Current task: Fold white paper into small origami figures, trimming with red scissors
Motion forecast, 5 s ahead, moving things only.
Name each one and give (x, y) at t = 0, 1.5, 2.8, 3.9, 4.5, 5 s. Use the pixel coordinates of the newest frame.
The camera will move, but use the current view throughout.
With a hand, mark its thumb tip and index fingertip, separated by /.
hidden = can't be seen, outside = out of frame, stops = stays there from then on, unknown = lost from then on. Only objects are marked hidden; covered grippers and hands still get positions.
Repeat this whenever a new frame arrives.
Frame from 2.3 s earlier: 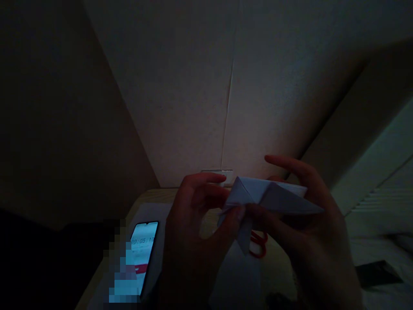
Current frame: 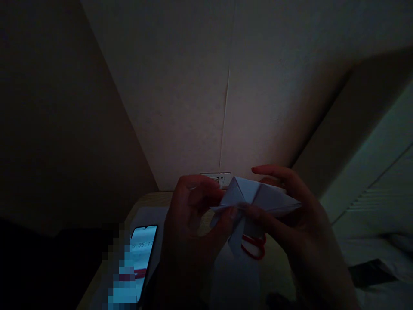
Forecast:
white folded origami paper: (247, 205) (222, 200) (221, 201) (225, 205) (225, 207) (225, 211)
left hand: (236, 205)/(219, 190) (225, 195)/(208, 182) (226, 198)/(210, 181) (231, 202)/(210, 178) (230, 206)/(211, 184) (234, 211)/(216, 186)
right hand: (240, 203)/(254, 174) (239, 207)/(251, 173) (241, 196)/(241, 203) (244, 198)/(247, 205) (242, 200)/(250, 200) (238, 201)/(249, 194)

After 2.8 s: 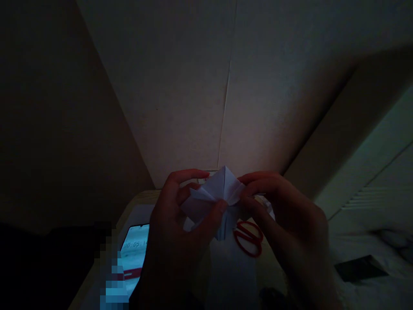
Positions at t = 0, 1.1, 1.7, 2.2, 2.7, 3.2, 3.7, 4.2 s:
white folded origami paper: (221, 200) (225, 204) (225, 206) (225, 210) (223, 215) stops
left hand: (226, 196)/(209, 178) (231, 201)/(209, 175) (230, 205)/(210, 182) (234, 210)/(215, 184) (234, 212)/(218, 180) (234, 209)/(220, 183) (236, 213)/(222, 185) (235, 209)/(224, 188)
right hand: (241, 195)/(242, 202) (245, 196)/(248, 204) (242, 198)/(252, 198) (238, 200)/(250, 192) (232, 203)/(240, 196) (236, 203)/(248, 207) (242, 207)/(247, 216) (239, 197)/(245, 211)

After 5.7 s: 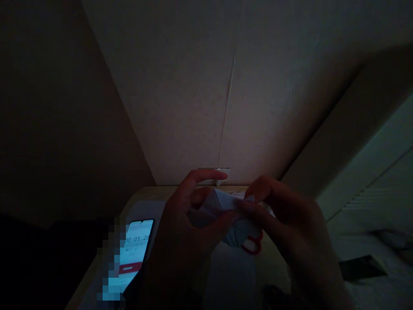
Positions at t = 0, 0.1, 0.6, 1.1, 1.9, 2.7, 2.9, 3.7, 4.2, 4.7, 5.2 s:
white folded origami paper: (227, 214) (226, 213) (219, 199) (234, 219) (232, 215) (235, 212) (236, 218) (226, 183) (219, 187) (216, 187) (214, 184)
left hand: (239, 210)/(225, 179) (241, 208)/(225, 181) (228, 191)/(208, 172) (240, 215)/(224, 177) (234, 207)/(222, 177) (242, 212)/(223, 174) (245, 218)/(229, 178) unknown
right hand: (237, 199)/(249, 216) (237, 198)/(250, 219) (236, 202)/(238, 205) (243, 190)/(247, 180) (239, 196)/(239, 190) (241, 199)/(246, 201) (245, 196)/(249, 206) (244, 192)/(249, 193) (239, 192)/(237, 196) (236, 196)/(234, 201) (236, 196)/(233, 197)

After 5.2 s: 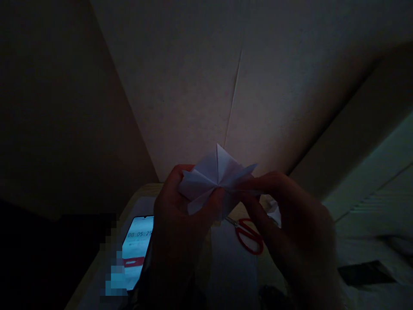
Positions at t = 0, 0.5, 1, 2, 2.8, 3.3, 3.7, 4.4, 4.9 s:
white folded origami paper: (217, 182) (216, 177) (220, 182) (220, 184) (219, 185) (225, 186) stops
left hand: (224, 185)/(204, 178) (227, 183)/(204, 173) (229, 185)/(207, 177) (225, 182)/(207, 173) (227, 183)/(206, 175) (233, 185)/(210, 176) (231, 186)/(210, 180) (234, 189)/(210, 174) (233, 193)/(213, 180)
right hand: (240, 194)/(237, 195) (237, 188)/(233, 193) (239, 197)/(232, 202) (248, 205)/(235, 200) unknown

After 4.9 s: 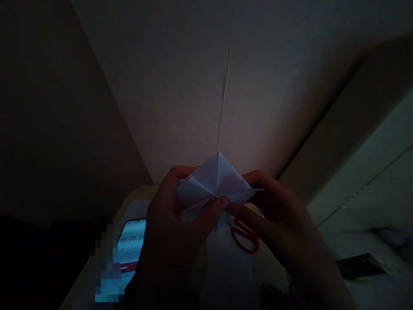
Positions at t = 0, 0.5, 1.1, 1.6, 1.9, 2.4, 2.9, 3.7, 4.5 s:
white folded origami paper: (217, 189) (219, 192) (220, 189) (222, 191) (223, 192) (226, 195) stops
left hand: (226, 193)/(205, 181) (228, 194)/(206, 179) (227, 189)/(204, 173) (228, 191)/(203, 174) (229, 192)/(209, 173) (232, 201)/(217, 177) (225, 190)/(209, 175) (227, 194)/(217, 182) (227, 191)/(211, 180)
right hand: (226, 204)/(228, 197) (223, 202)/(226, 196) (222, 203)/(225, 195) (220, 199)/(226, 206) (220, 201)/(226, 205) (227, 192)/(229, 200) (226, 196)/(224, 194) (225, 194)/(233, 201) (227, 192)/(235, 200)

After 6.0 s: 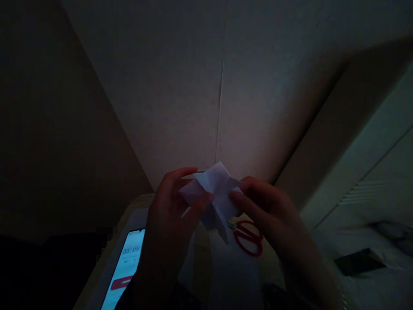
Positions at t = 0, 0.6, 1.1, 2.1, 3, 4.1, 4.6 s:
white folded origami paper: (214, 196) (226, 178) (217, 190) (215, 197) (209, 198) (207, 198) (207, 194)
left hand: (215, 189)/(197, 173) (236, 206)/(227, 174) (224, 199)/(210, 173) (214, 188)/(200, 181) (213, 187)/(197, 183) (205, 186)/(200, 192) (208, 190)/(199, 188)
right hand: (228, 191)/(230, 203) (240, 181)/(233, 185) (236, 191)/(226, 192) (238, 188)/(241, 190) (234, 194)/(240, 201) (231, 197)/(229, 200) (228, 200)/(226, 203)

